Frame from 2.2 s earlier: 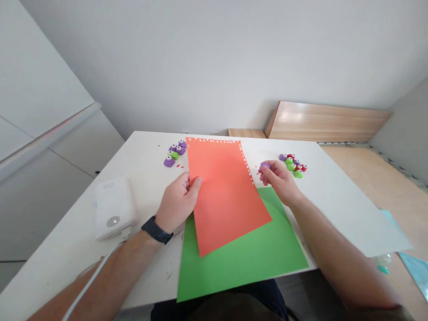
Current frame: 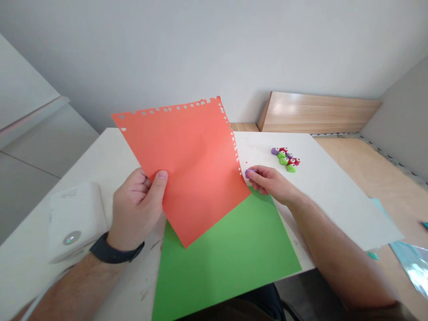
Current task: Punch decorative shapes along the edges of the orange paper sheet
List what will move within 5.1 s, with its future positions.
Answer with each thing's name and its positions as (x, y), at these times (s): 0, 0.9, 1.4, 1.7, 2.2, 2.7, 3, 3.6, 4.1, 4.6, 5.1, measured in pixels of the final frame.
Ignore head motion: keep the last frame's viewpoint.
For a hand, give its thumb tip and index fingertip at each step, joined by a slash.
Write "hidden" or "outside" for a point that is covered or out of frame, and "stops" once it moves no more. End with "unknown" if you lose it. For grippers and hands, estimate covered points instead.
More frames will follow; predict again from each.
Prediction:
purple craft punch: (249, 174) (248, 179) (247, 180) stops
right hand: (249, 173)/(247, 179) (246, 181)/(246, 183) (243, 182)/(244, 185) (242, 185)/(244, 189) (240, 190)/(244, 185) (242, 195)/(242, 190) (241, 193)/(242, 188) (243, 188)/(242, 188) stops

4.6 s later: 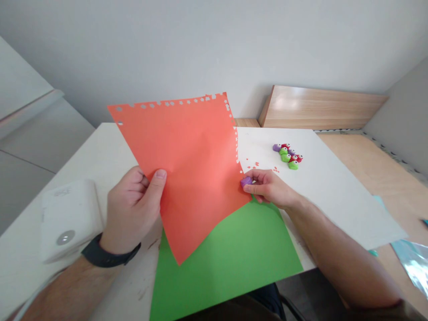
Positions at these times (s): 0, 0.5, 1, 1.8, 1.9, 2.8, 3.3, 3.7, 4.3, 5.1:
orange paper sheet: (189, 167) (189, 166) (187, 164) (186, 161) (186, 161) (184, 161) (185, 162) (184, 157) stops
purple craft punch: (246, 182) (246, 181) (250, 176) (252, 173) (250, 176) (251, 177) (250, 178) (250, 177) (248, 181) (247, 181)
right hand: (242, 189)/(243, 186) (241, 185)/(244, 184) (249, 179)/(246, 177) (249, 179)/(247, 178) (249, 180)/(246, 179) (248, 182)/(246, 181) (248, 182)/(245, 182) (248, 181)/(246, 182) (245, 187)/(244, 184) (244, 186)/(244, 184)

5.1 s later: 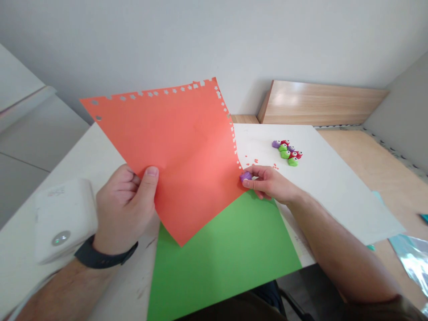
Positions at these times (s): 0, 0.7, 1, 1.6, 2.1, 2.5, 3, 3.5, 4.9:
orange paper sheet: (181, 155) (182, 156) (182, 156) (179, 155) (177, 155) (177, 155) (177, 156) (176, 157) (188, 173)
purple craft punch: (245, 178) (246, 178) (246, 177) (248, 173) (254, 166) (261, 160) (266, 158) hidden hidden
left hand: (156, 173)/(156, 172) (157, 172)/(157, 170) (156, 173)/(156, 172) (155, 171)/(154, 174) (155, 171)/(154, 172) (155, 171)/(153, 177) (154, 172)/(151, 178) (154, 172)/(153, 175) (162, 172)/(164, 179)
right hand: (242, 184)/(242, 181) (241, 183)/(242, 181) (242, 182)/(242, 180) (246, 178)/(245, 175) (250, 171)/(248, 167) (256, 164)/(257, 159) (265, 164)/(266, 155) unknown

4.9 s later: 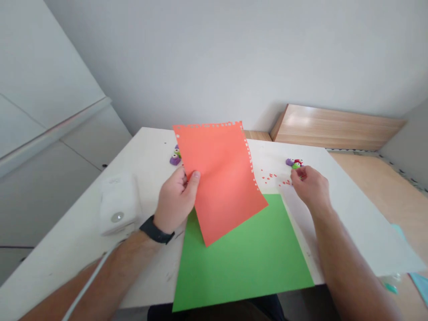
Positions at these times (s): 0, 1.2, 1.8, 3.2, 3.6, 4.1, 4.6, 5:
orange paper sheet: (218, 177) (229, 212) (234, 209) (223, 187) (227, 188) stops
green paper sheet: (239, 243) (239, 243) (239, 243) (239, 243) (224, 227) stops
purple craft punch: (175, 160) (165, 161) (255, 166) (284, 186) (289, 232) (296, 254) (304, 267) (305, 273)
left hand: (200, 174)/(198, 179) (205, 186)/(208, 188) (209, 187)/(202, 196) (203, 178)/(194, 187) (206, 179)/(200, 185) stops
right hand: (293, 172)/(296, 175) (168, 161)/(170, 157) (257, 169)/(261, 165) (282, 191)/(279, 188) (275, 256)/(271, 217) (282, 276)/(274, 240) (285, 276)/(276, 252) (285, 271)/(280, 267)

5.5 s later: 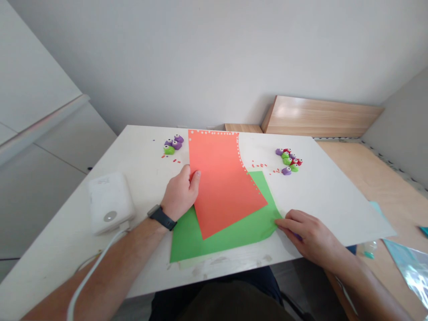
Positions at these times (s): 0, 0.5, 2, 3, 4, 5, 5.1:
orange paper sheet: (220, 181) (220, 181) (216, 174) (209, 169) hidden (199, 159) (199, 158)
green paper sheet: (223, 215) (226, 212) (226, 224) stops
purple craft punch: (299, 237) (296, 227) (271, 166) (261, 165) (260, 168) stops
left hand: (199, 173)/(195, 179) (199, 173)/(195, 179) (194, 168)/(191, 170) (187, 167)/(185, 164) unknown
right hand: (286, 228)/(275, 225) (285, 222)/(277, 215) (264, 161)/(263, 168) (264, 158)/(259, 162) (262, 169)/(257, 167) (260, 173)/(255, 173) (261, 172)/(255, 172)

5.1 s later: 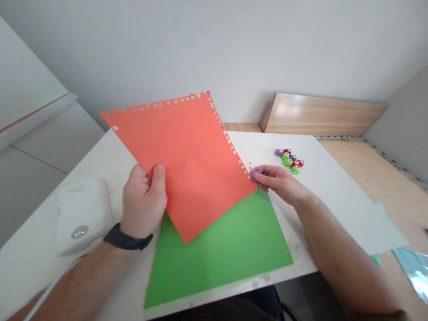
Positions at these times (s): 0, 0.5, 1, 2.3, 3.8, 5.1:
purple craft punch: (255, 176) (255, 177) (255, 177) (251, 182) stops
right hand: (256, 177)/(251, 176) (256, 177)/(251, 176) (256, 178)/(251, 177) (251, 186)/(247, 182) (248, 190)/(246, 185) (245, 187)/(245, 184)

